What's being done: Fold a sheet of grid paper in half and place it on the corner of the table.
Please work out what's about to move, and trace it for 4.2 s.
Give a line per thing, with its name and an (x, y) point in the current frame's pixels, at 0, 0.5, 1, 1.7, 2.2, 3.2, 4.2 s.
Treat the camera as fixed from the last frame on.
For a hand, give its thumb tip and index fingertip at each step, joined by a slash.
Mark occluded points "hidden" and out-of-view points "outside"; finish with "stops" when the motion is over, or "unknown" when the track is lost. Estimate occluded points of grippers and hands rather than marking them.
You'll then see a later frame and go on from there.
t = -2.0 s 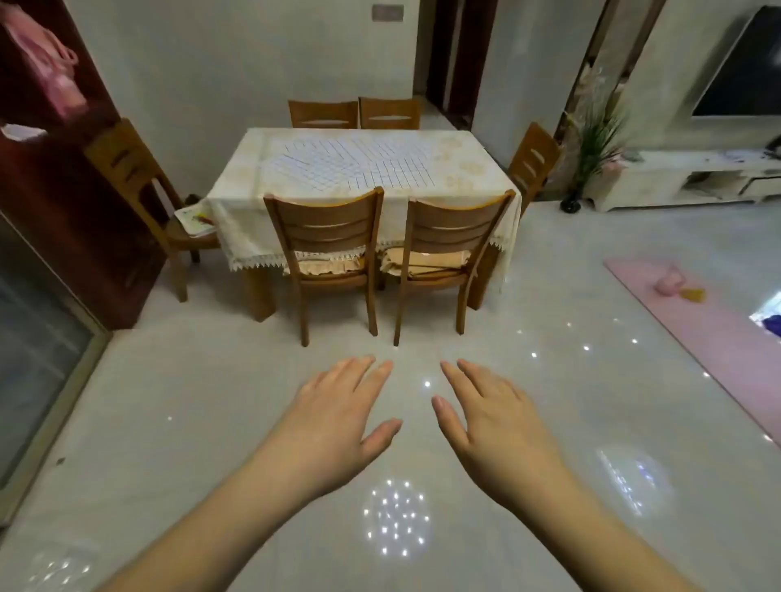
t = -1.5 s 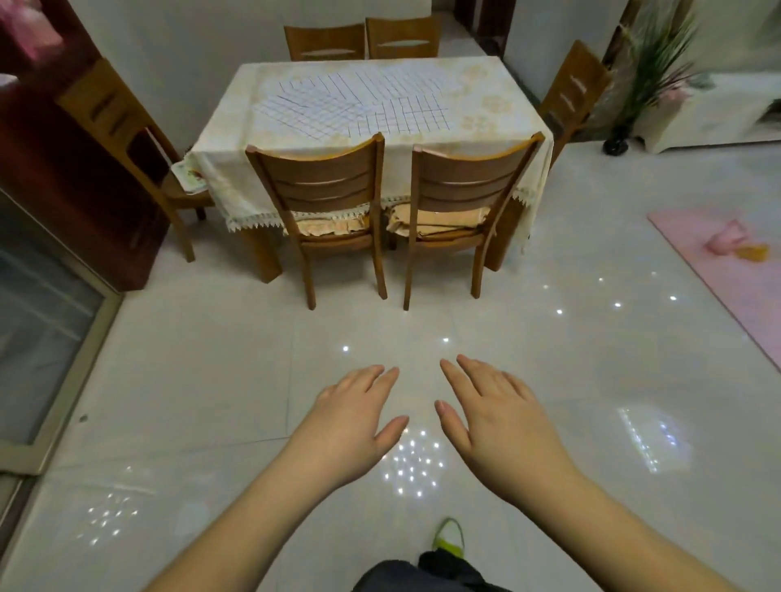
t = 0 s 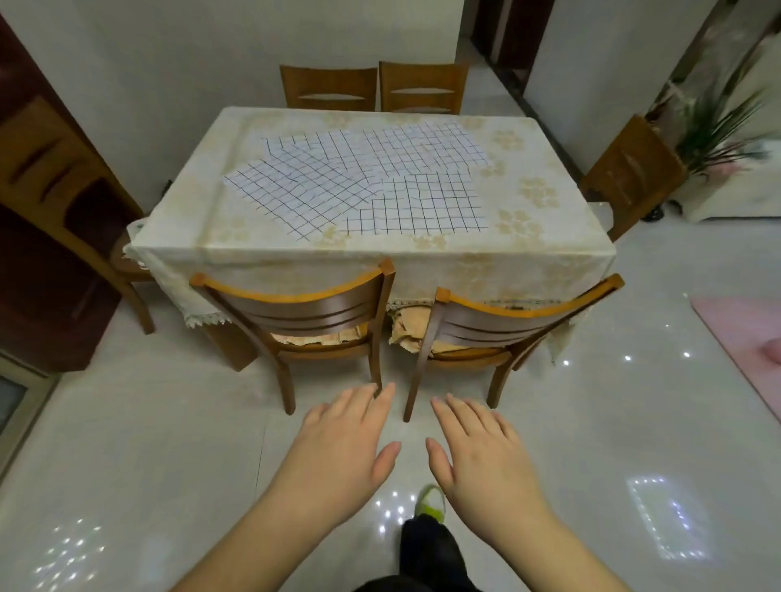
white grid paper sheet: (412, 204) (412, 204) (412, 204) (412, 204) (416, 201) (467, 229) (488, 233)
left hand: (406, 430)/(398, 364) (441, 271)/(427, 246) (419, 225)/(412, 203) (408, 204)/(405, 191) (409, 210)/(406, 199) (470, 223)/(472, 217) (489, 210)/(485, 211)
right hand: (429, 442)/(436, 422) (459, 286)/(458, 279) (435, 227)/(433, 223) (418, 220)/(420, 213) (411, 234)/(416, 224) (512, 247)/(508, 243) (518, 229)/(521, 222)

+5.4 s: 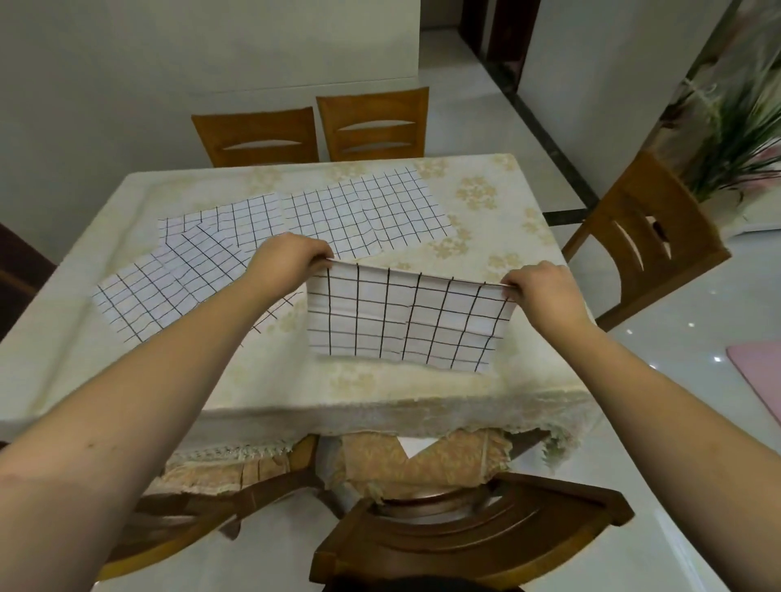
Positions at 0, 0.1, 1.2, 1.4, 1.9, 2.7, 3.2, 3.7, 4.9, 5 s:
white grid paper sheet: (406, 315) (408, 304) (395, 331) (395, 330) (400, 331) (420, 321) (439, 313) (438, 328) (438, 348) (439, 350)
left hand: (329, 258)/(328, 257) (325, 248)/(327, 246) (315, 373)/(303, 371) (320, 370)/(313, 377) (328, 375)/(319, 371) (391, 338)/(392, 331) (462, 341)/(462, 337) (402, 355)/(395, 345) (404, 385)/(396, 381) (406, 382)/(399, 383)
right hand: (511, 287)/(509, 287) (522, 285)/(513, 288) (442, 390)/(442, 360) (430, 393)/(429, 361) (398, 398)/(393, 374) (406, 390)/(398, 375) (498, 369)/(483, 351) (484, 362)/(484, 348) (472, 389)/(478, 390) (474, 396)/(478, 394)

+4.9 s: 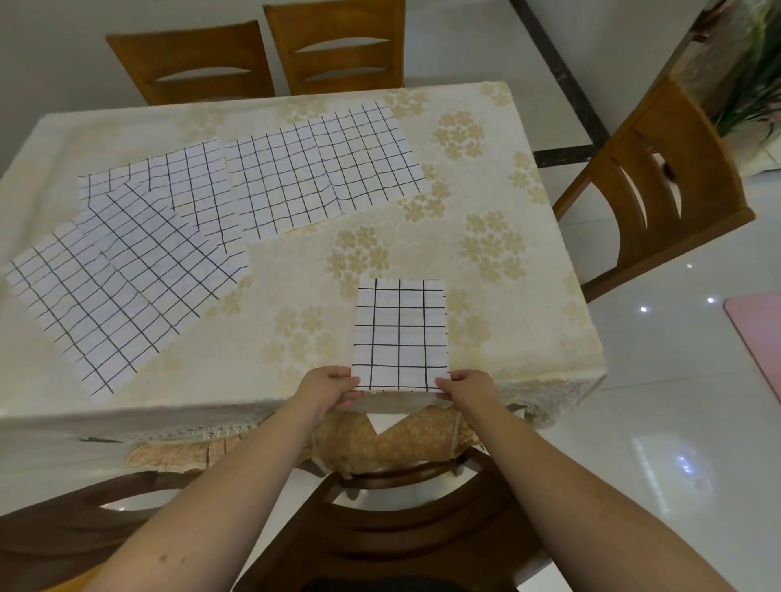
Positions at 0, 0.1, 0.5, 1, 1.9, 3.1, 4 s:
white grid paper sheet: (400, 334) (401, 337) (400, 337) (398, 342) (402, 354) (402, 340) (403, 340)
left hand: (360, 379)/(353, 372) (362, 375)/(356, 374) (358, 378)/(355, 382) (357, 385)/(349, 380) (357, 379)/(355, 385) (361, 376)/(363, 366) (362, 344)/(352, 353)
right hand: (437, 382)/(446, 379) (439, 389)/(445, 384) (437, 391)/(442, 387) (440, 385)/(443, 389) (439, 408)/(443, 407) (440, 375)/(437, 367) (436, 315)/(438, 314)

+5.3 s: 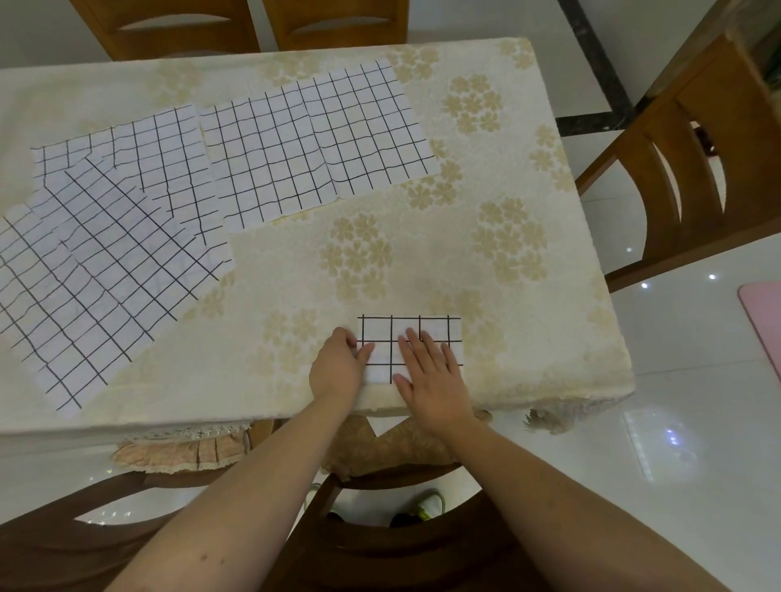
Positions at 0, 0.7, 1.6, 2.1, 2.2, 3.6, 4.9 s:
white grid paper sheet: (406, 347) (414, 350) (409, 433) (424, 579) outside outside outside
left hand: (367, 341)/(354, 344) (376, 356)/(368, 357) (352, 421)/(358, 435) (346, 545)/(355, 544) (363, 568)/(372, 567) outside outside
right hand: (398, 372)/(406, 339) (450, 357)/(471, 325) (457, 436)/(450, 422) outside/(483, 586) outside outside outside

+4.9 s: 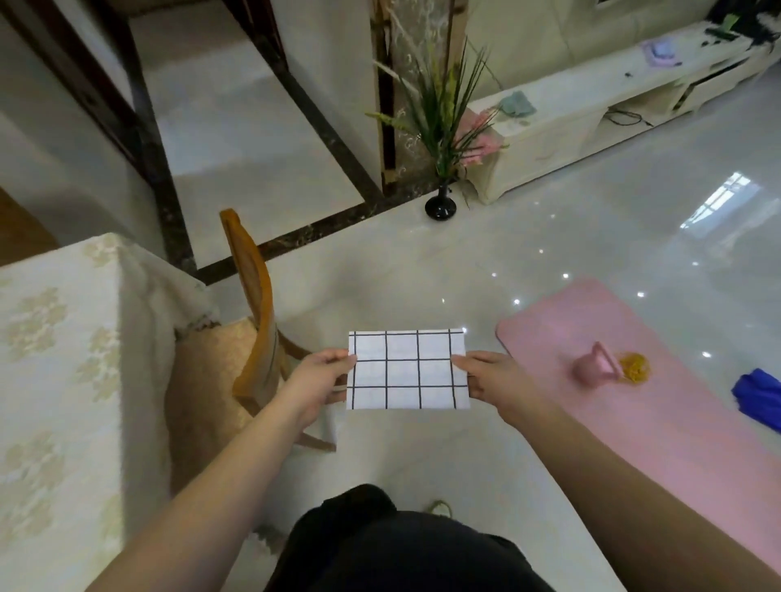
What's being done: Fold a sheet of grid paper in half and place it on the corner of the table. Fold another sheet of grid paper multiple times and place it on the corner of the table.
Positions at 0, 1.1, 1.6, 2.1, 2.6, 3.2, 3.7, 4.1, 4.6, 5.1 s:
white grid paper sheet: (406, 369) (337, 187) (291, 148) (214, 156) (151, 177) (96, 203) (75, 263) (80, 280) (80, 279) (74, 277)
left hand: (357, 357)/(357, 358) (296, 185)/(304, 192) (255, 156)/(262, 159) (183, 172)/(193, 174) (123, 196)/(134, 198) (82, 223)/(91, 226) (64, 289)/(72, 292) (67, 308)/(71, 315) (62, 308)/(63, 315) (9, 318)/(11, 322)
right hand: (453, 358)/(449, 363) (360, 164)/(359, 172) (305, 124)/(304, 127) (221, 130)/(221, 134) (150, 150)/(151, 155) (85, 181)/(90, 186) (58, 240)/(65, 241) (67, 259)/(72, 253) (50, 262)/(64, 248) outside/(2, 267)

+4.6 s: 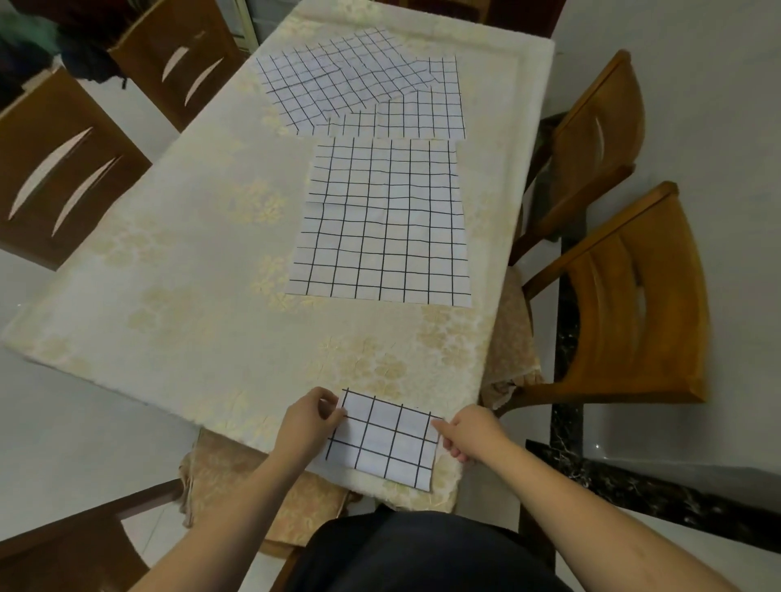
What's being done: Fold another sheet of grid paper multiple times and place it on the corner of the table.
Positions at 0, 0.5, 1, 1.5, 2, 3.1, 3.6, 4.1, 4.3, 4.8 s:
white grid paper sheet: (383, 216) (383, 216) (383, 216) (385, 219) (387, 234) (406, 264) (401, 261) (377, 260) (354, 227) (348, 261)
left hand: (343, 406)/(336, 402) (357, 357)/(356, 355) (381, 290)/(368, 281) (377, 280)/(370, 285) (385, 285)/(379, 292) (376, 245)/(372, 246) (375, 229)/(371, 222) (297, 214)/(297, 214) (263, 181)/(262, 179) (264, 335)/(275, 322)
right hand: (434, 418)/(445, 445) (449, 355)/(451, 371) (426, 288)/(420, 284) (433, 273)/(424, 268) (435, 254)/(427, 249) (442, 229)/(444, 229) (449, 220)/(444, 218) (458, 191)/(456, 191) (455, 164)/(452, 159) (456, 281)/(446, 271)

